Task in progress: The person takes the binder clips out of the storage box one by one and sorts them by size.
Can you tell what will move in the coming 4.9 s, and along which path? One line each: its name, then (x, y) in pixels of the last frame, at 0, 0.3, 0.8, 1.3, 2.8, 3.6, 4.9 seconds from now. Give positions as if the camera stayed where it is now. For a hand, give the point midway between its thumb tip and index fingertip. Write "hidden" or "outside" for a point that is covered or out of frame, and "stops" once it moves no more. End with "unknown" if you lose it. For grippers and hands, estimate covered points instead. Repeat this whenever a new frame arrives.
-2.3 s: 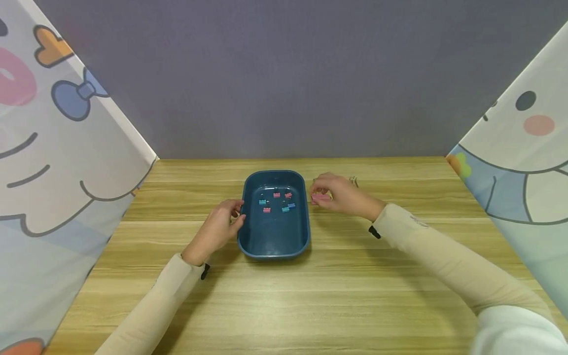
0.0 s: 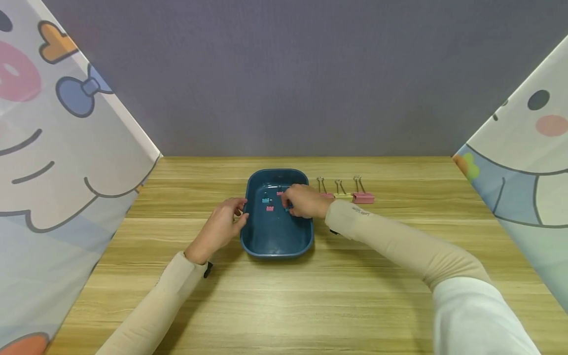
small teal binder clip: hidden hidden (285, 210) (282, 208) (312, 201) (327, 223) (322, 229)
right hand: (287, 213) (287, 214) (286, 215) (283, 214) (316, 205) (329, 228) (325, 234)

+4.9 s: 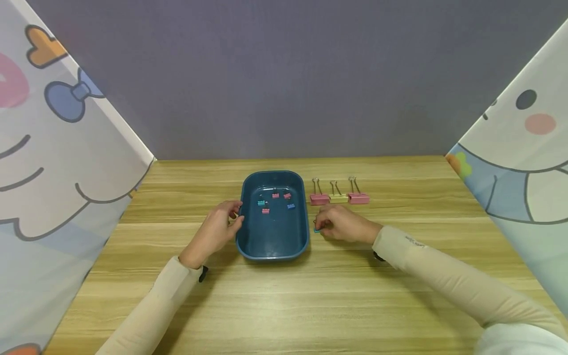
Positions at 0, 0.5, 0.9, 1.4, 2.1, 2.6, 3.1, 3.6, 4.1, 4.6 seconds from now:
right hand: (320, 235) (319, 222) (311, 214) (293, 212) (281, 211) (266, 214) stops

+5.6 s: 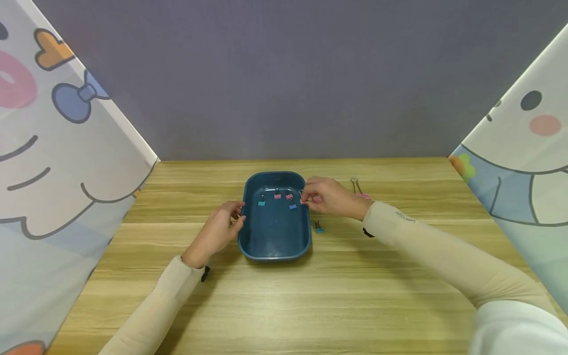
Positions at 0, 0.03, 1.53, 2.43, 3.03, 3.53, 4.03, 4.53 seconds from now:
small pink binder clip: (304, 201) (305, 201) (329, 228) stops
right hand: (305, 205) (307, 204) (331, 234) (318, 213) (299, 209) (288, 212) stops

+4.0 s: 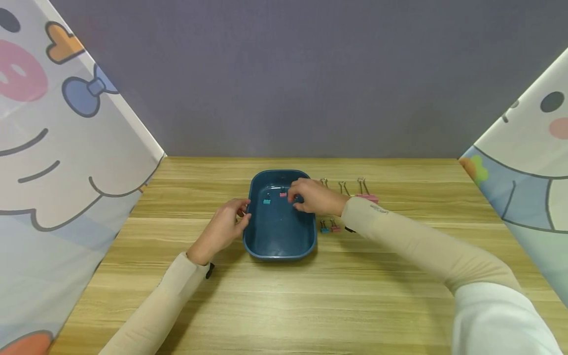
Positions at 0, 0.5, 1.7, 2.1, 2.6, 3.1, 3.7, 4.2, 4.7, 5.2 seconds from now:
small blue binder clip: hidden hidden (294, 209) (293, 210) (290, 209) (294, 203) (322, 205) (339, 216) (344, 226) (346, 228)
right hand: (291, 208) (293, 209) (294, 212) (290, 214) (290, 214) (294, 206) (324, 207) (343, 221) (348, 232) (350, 234)

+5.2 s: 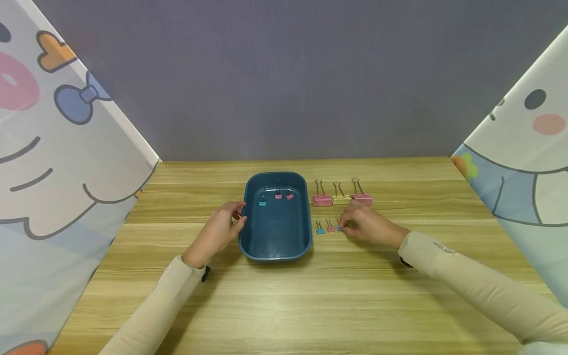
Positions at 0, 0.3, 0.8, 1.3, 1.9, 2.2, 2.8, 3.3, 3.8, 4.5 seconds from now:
right hand: (344, 234) (344, 234) (340, 231) (326, 218) (310, 211) (304, 214) (290, 210) (280, 201) (284, 198) (289, 199)

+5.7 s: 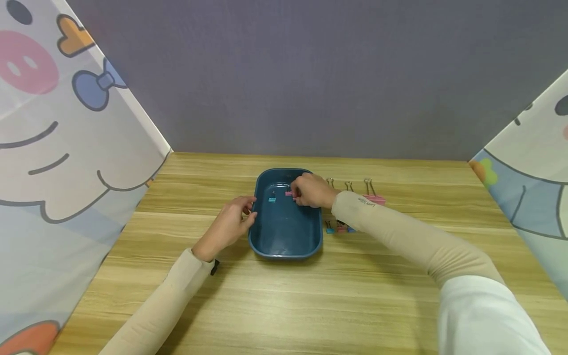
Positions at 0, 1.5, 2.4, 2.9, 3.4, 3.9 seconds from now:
small pink binder clip: (295, 197) (328, 203) (365, 228) (364, 228) (363, 229) hidden
right hand: (296, 202) (329, 207) (368, 230) (367, 234) (361, 228) (340, 214)

